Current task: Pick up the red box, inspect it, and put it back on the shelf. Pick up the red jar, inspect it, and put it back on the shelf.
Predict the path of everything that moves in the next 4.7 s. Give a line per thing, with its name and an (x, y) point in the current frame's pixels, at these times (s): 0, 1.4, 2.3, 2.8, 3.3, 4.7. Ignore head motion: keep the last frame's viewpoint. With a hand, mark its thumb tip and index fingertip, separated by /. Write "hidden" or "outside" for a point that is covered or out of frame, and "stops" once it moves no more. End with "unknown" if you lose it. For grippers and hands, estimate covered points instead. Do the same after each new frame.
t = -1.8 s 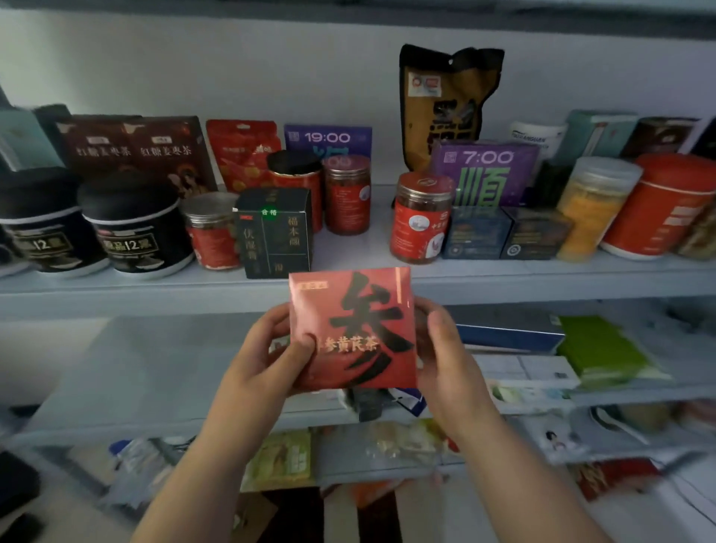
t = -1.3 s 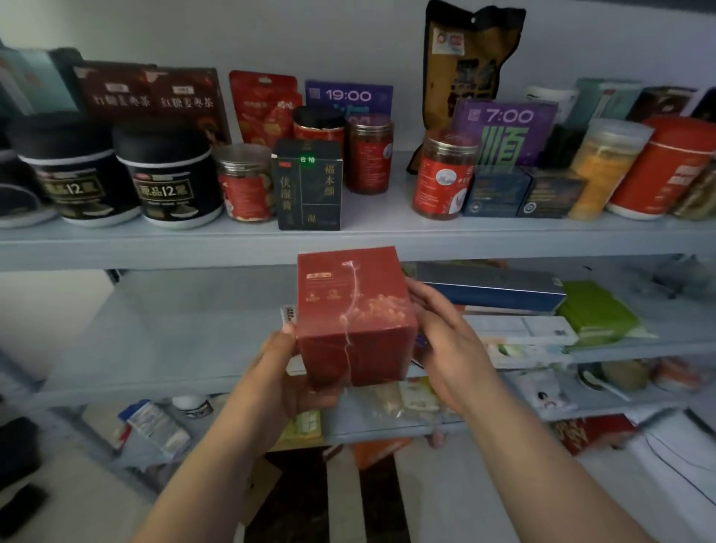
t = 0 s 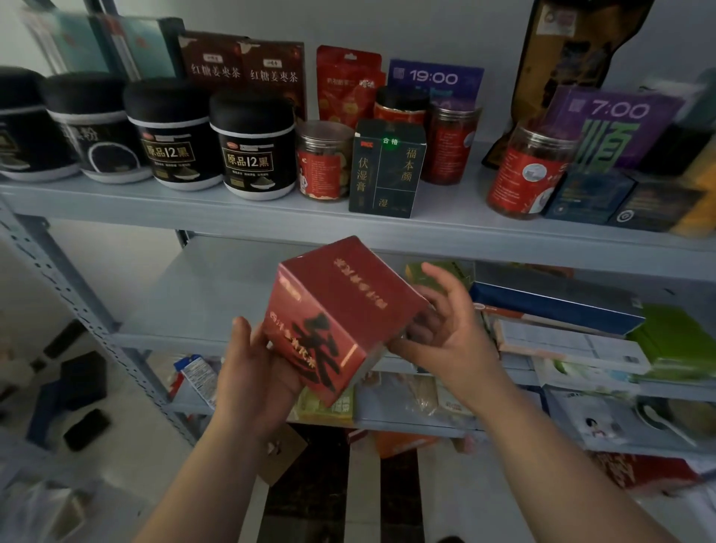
red tea box with black character: (341, 317) (419, 289) (458, 173) (450, 164) stops
clear jar with red label: (529, 172) (529, 172) (529, 172) (529, 172) (529, 172) (668, 217)
red-topped jar lid: (545, 134) (545, 134) (545, 134) (545, 134) (545, 134) (685, 160)
left hand: (250, 318)/(298, 310) (367, 271)/(372, 257) (383, 203)/(394, 146) (434, 166)/(424, 121) (591, 143)/(537, 116) (655, 199)/(686, 214)
right hand: (389, 349)/(410, 277) (450, 313)/(470, 222) (464, 199)/(487, 149) (518, 202)/(557, 132) (575, 217)/(591, 168) outside

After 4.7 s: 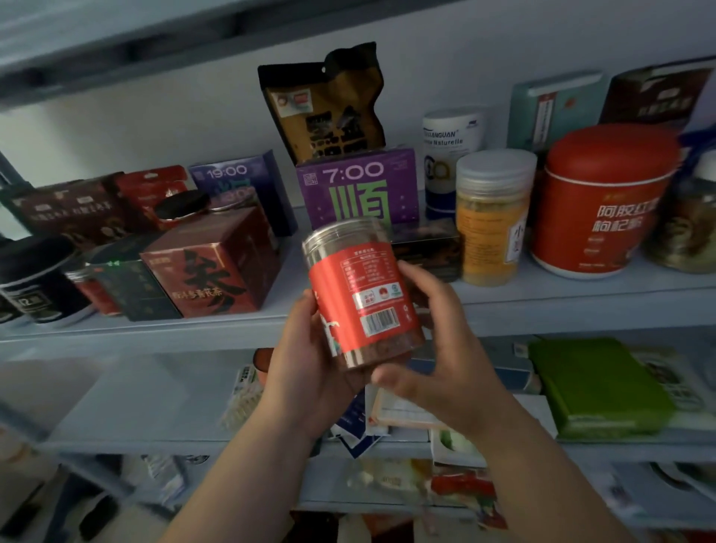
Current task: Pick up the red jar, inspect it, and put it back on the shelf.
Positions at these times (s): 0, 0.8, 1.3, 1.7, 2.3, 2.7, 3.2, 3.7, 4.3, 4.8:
clear jar with red label: (362, 296) (375, 330) (365, 315) (357, 342) (328, 359) (331, 363) (334, 354) (344, 353) stops
red-topped jar lid: (346, 236) (394, 275) (421, 277) (421, 325) (377, 338) (389, 349) (420, 326) (422, 332) (406, 347) (399, 347)
left hand: (323, 285)/(380, 290) (342, 312)/(339, 301) (289, 307)/(359, 325) (342, 395)/(324, 315) (278, 339)/(297, 323) (289, 353)/(297, 327) (288, 346)/(326, 338) (296, 343)/(336, 335) (300, 319)/(322, 320) (297, 321)/(313, 320)
right hand: (363, 378)/(393, 265) (422, 279)/(370, 298) (411, 316)/(407, 295) (418, 301)/(380, 304) (376, 360)/(375, 287) (379, 349)/(378, 292) (434, 358)/(405, 277) (433, 358)/(397, 281) (409, 390)/(387, 310) (390, 396)/(373, 293)

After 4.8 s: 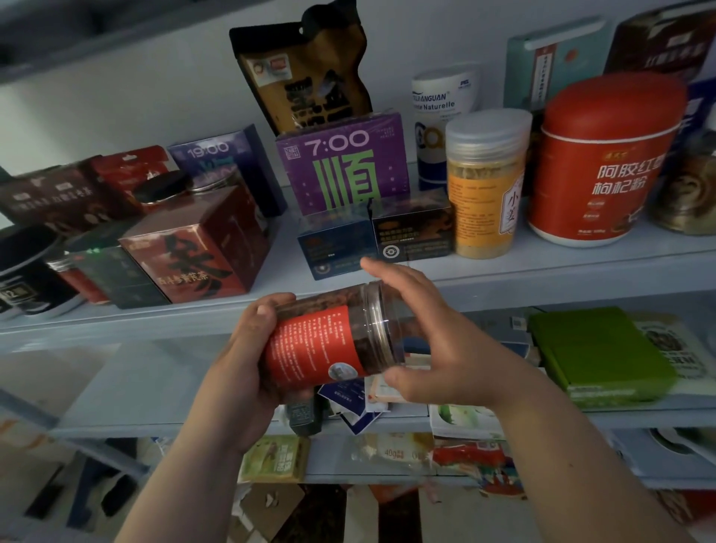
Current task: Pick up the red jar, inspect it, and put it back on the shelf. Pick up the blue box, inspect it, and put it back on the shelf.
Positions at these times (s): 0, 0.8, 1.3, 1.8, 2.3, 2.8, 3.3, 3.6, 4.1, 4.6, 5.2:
clear jar with red label: (330, 337) (267, 328) (260, 314) (251, 289) (265, 245) (261, 231) stops
red-topped jar lid: (387, 325) (309, 302) (293, 283) (268, 246) (243, 205) (249, 201) stops
small dark blue box: (338, 242) (338, 242) (338, 242) (338, 242) (338, 242) (338, 242) (346, 217) (353, 279) (393, 287) (387, 278) (366, 312)
left hand: (280, 303)/(298, 301) (193, 322)/(217, 300) (184, 307)/(217, 290) (182, 284)/(195, 271) (213, 269)/(190, 222) (315, 255)/(313, 207) (337, 248)/(336, 203) (351, 258)/(341, 236) (350, 295)/(336, 239) (336, 300)/(351, 276) (356, 320)/(365, 278)
right hand: (378, 375)/(357, 269) (288, 300)/(278, 248) (272, 317)/(261, 235) (237, 282)/(236, 213) (214, 234)/(246, 185) (376, 256)/(385, 212) (366, 269)/(383, 195) (366, 310)/(383, 221) (384, 329)/(396, 276) (410, 294)/(404, 276) (379, 357)/(394, 259)

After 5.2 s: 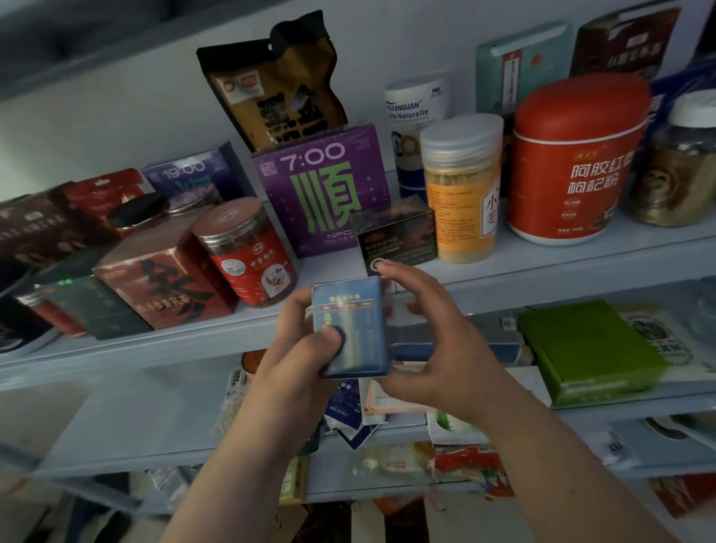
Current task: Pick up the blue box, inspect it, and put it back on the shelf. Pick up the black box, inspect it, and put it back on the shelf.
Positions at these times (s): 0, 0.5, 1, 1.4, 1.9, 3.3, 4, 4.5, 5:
small dark blue box: (352, 327) (352, 316) (327, 317) (336, 318) (347, 342) hidden hidden (320, 255) (320, 255)
small black box: (395, 236) (395, 236) (395, 236) (395, 236) (395, 236) (395, 236) (396, 240) (384, 314) (288, 374)
left hand: (341, 337)/(350, 292) (315, 317)/(341, 302) (331, 337)/(367, 310) (301, 354)/(307, 284) (310, 348)/(304, 296) (325, 267)/(334, 215) (390, 247)/(374, 226) (375, 354)/(337, 279) (267, 375)/(261, 354)
right hand: (370, 372)/(377, 271) (365, 359)/(396, 249) (345, 375)/(370, 263) (365, 339)/(373, 267) (350, 354)/(363, 305) (377, 287)/(379, 241) (425, 279)/(442, 218) (408, 319)/(397, 307) (300, 383)/(301, 352)

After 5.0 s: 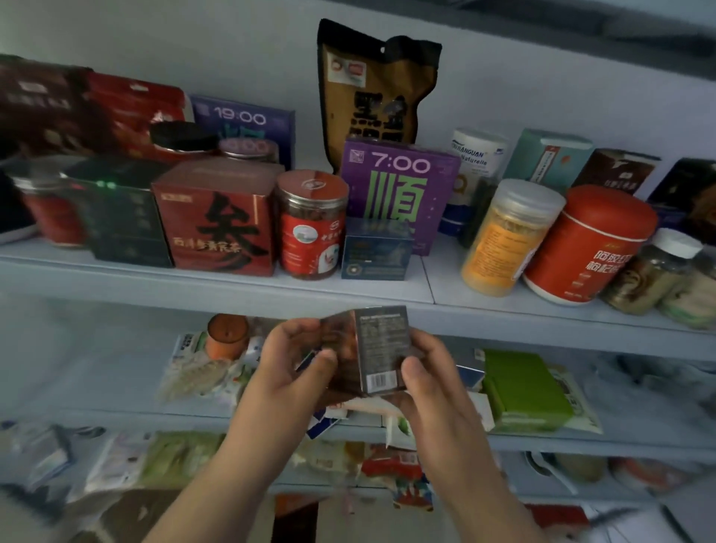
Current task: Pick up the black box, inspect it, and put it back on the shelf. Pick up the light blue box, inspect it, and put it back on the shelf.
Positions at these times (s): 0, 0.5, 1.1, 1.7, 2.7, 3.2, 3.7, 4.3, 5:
small black box: (367, 350) (283, 372) (279, 372) (287, 385) (329, 390) (380, 357) (438, 274) (418, 262) (418, 262)
left hand: (337, 348)/(325, 326) (236, 354)/(309, 360) (216, 383)/(254, 341) (238, 385)/(253, 361) (292, 367)/(355, 390) (314, 347)/(349, 340) (368, 348)/(379, 283) (337, 332)/(349, 258) (3, 205)/outside
right hand: (405, 361)/(389, 334) (299, 407)/(303, 348) (305, 401)/(321, 335) (297, 431)/(313, 354) (375, 379)/(351, 355) (379, 379)/(389, 322) (444, 288)/(455, 249) (405, 279)/(430, 213) (76, 198)/(67, 94)

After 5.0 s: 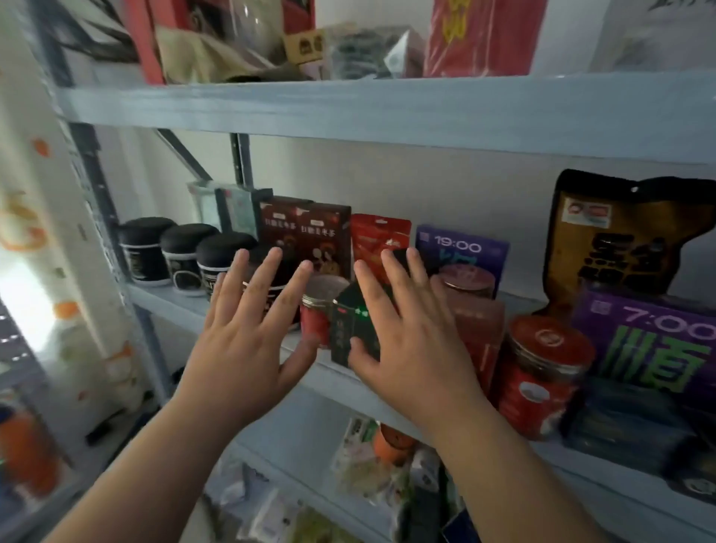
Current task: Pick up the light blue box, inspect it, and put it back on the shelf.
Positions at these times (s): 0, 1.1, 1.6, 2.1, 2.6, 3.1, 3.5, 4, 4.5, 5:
tall light blue box: (210, 207) (210, 207) (209, 209) (178, 174) (105, 196) (34, 259) (50, 287) (24, 299) (40, 306) (56, 313)
left hand: (314, 336)/(300, 266) (119, 243)/(126, 208) (159, 259)/(171, 227) (151, 260)/(163, 229) (69, 259)/(23, 192) outside/(16, 284) (10, 311)/(24, 288) outside/(16, 310) outside/(9, 311) (2, 344)/(28, 330)
right hand: (354, 334)/(369, 259) (147, 229)/(157, 188) (194, 204)/(214, 184) (170, 183)/(173, 145) (88, 214)/(75, 157) (1, 243)/(40, 232) (10, 280)/(25, 265) (2, 295)/(27, 296) (44, 301)/(46, 293) (25, 316)/(39, 297)

